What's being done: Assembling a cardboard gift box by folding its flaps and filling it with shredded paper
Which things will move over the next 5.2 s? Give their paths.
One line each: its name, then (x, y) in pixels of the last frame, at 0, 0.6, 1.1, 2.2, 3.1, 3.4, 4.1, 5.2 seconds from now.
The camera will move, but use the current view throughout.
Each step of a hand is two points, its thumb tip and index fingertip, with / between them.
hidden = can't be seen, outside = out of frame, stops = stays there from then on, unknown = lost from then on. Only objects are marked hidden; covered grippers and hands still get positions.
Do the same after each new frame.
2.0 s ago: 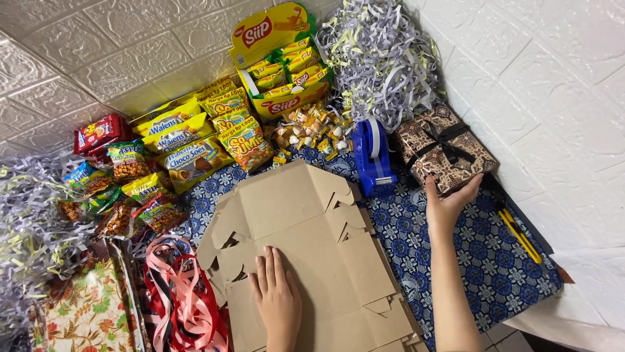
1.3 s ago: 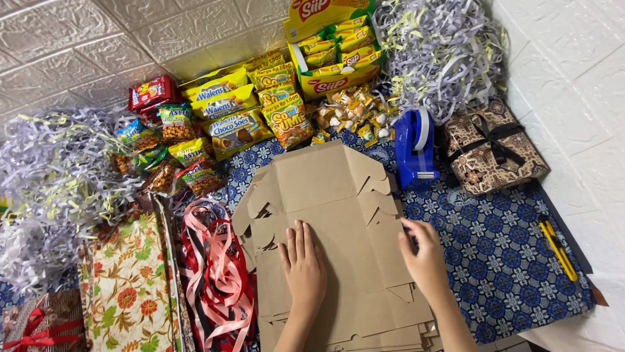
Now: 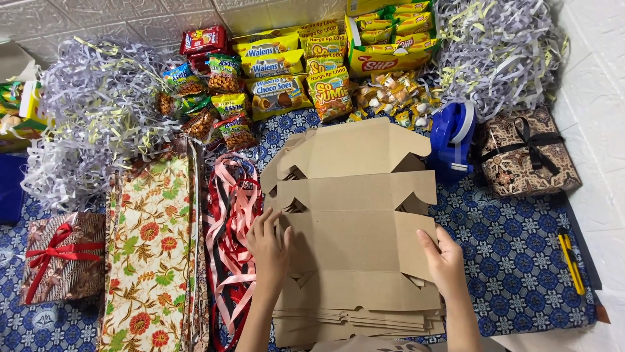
foldable cardboard box with red outside: (353, 225) (354, 192) (345, 191) stops
left hand: (289, 229)/(280, 215) (266, 197)/(265, 185) (299, 196)/(318, 180) (351, 211)/(357, 187) (349, 211)/(355, 188) (350, 212)/(356, 187) (357, 224)/(362, 195) (358, 227)/(360, 196)
right hand: (421, 234)/(416, 235) (431, 193)/(429, 191) (402, 188)/(403, 183) (357, 202)/(360, 180) (392, 216)/(391, 211) (361, 209)/(367, 186) (362, 214)/(363, 190) (350, 172)/(363, 149)

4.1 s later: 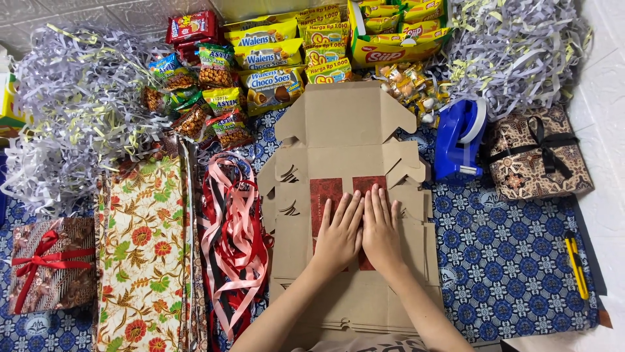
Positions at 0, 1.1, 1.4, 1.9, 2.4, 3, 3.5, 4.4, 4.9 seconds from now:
foldable cardboard box with red outside: (348, 191) (346, 190) (347, 188) (348, 189) (349, 189) (348, 190) (344, 216) (347, 222) (348, 221)
left hand: (360, 230)/(365, 200) (361, 232)/(363, 200) (359, 229)/(352, 207) (311, 203)/(312, 189) (313, 178)/(310, 161) (345, 180)/(342, 163) (340, 205)/(345, 184) (344, 218)/(353, 188) (345, 215)/(345, 188)
right hand: (365, 218)/(366, 193) (353, 174)/(366, 150) (343, 177)/(362, 154) (335, 184)/(362, 154) (336, 184)/(362, 154) (343, 183)/(362, 154) (356, 210)/(359, 181) (396, 159)/(415, 132) (348, 170)/(351, 149)

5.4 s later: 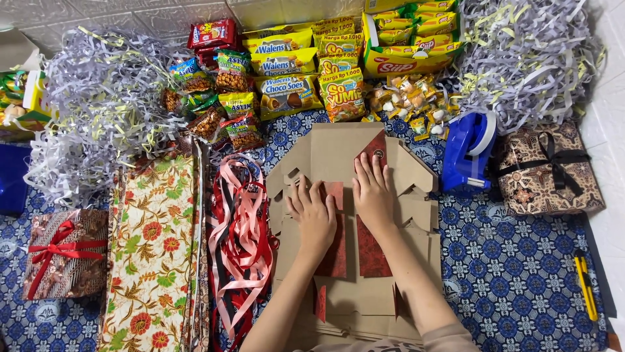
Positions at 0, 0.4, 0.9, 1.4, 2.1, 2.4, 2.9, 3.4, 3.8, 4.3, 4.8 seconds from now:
foldable cardboard box with red outside: (353, 227) (353, 227) (351, 227) (352, 228) (359, 244) (357, 244) (351, 222) (346, 204) stops
left hand: (330, 196)/(320, 182) (335, 202)/(329, 185) (329, 185)/(318, 168) (330, 192)/(317, 162) (327, 198)/(301, 179) (328, 195)/(310, 182) (307, 174)/(303, 167) (329, 172)/(323, 155) (341, 178)/(336, 154) (346, 180)/(344, 155) (344, 180)/(344, 155)
right hand: (353, 180)/(355, 160) (354, 180)/(355, 160) (355, 180)/(354, 160) (355, 180)/(356, 161) (365, 198)/(369, 181) (366, 201)/(368, 192) (380, 181)/(383, 161) (370, 172)/(372, 150) (355, 176)/(359, 155) (350, 177)/(354, 157) (351, 177)/(353, 156)

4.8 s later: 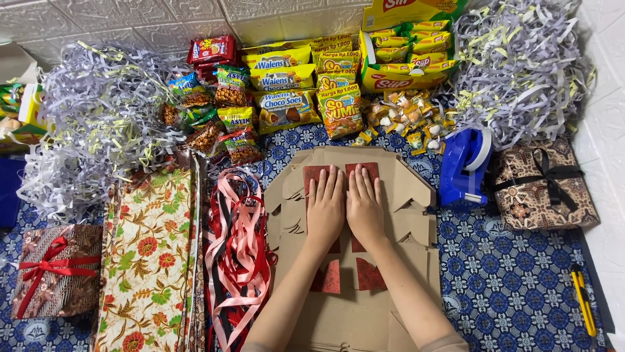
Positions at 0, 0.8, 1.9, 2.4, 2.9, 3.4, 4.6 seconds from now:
right hand: (348, 192)/(351, 172) (348, 192)/(351, 173) (347, 193)/(351, 172) (347, 193)/(350, 173) (351, 196)/(350, 176) (350, 209)/(350, 188) (352, 242)/(348, 224)

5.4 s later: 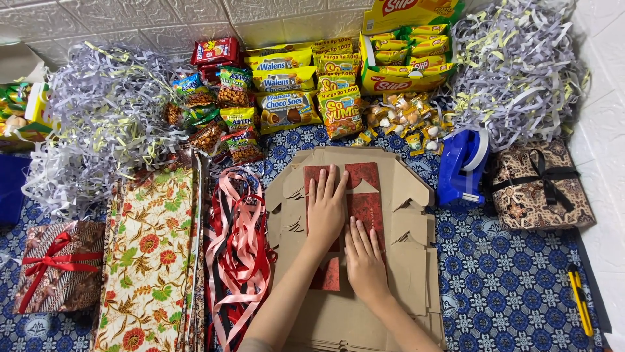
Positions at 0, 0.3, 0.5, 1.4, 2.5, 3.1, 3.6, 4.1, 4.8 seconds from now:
left hand: (339, 196)/(346, 172) (340, 196)/(347, 171) (340, 196)/(346, 172) (339, 196)/(346, 172) (337, 200)/(347, 172) (317, 201)/(321, 177) (329, 241)/(330, 218) (343, 244)/(335, 218) (340, 245)/(334, 218)
right hand: (349, 251)/(346, 229) (348, 258)/(345, 235) (349, 262)/(345, 239) (348, 271)/(342, 250) (348, 180)/(354, 162) (326, 198)/(327, 173) (324, 198)/(327, 173) (327, 196)/(327, 175) (336, 218)/(336, 196)

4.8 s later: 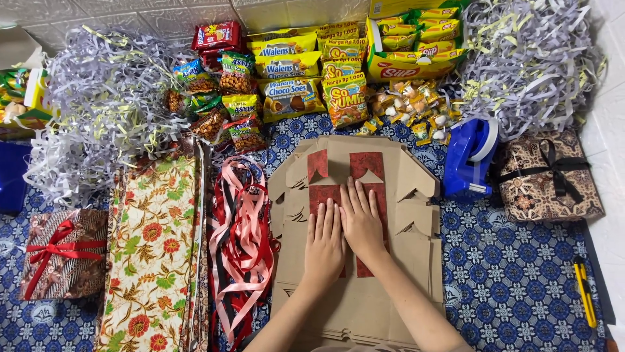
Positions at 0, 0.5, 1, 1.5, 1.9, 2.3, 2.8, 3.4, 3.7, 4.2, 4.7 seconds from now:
foldable cardboard box with red outside: (348, 211) (346, 212) (348, 212) (350, 214) (351, 216) (352, 218) (357, 257) (357, 235) (354, 231) stops
left hand: (344, 235)/(339, 208) (344, 234)/(338, 207) (344, 232)/(338, 206) (345, 232)/(339, 207) (300, 204)/(297, 192) (300, 183)/(309, 176) (295, 197)/(313, 188) (315, 197)/(314, 173) (335, 191)/(328, 169) stops
right hand: (340, 208)/(340, 185) (346, 230)/(347, 206) (350, 255)/(350, 229) (359, 284)/(358, 259) (409, 222)/(406, 210) (395, 191)/(398, 182) (418, 193)/(427, 157) (378, 161)/(391, 144) (365, 167)/(371, 148) (360, 178)/(367, 158) (355, 204)/(361, 183)

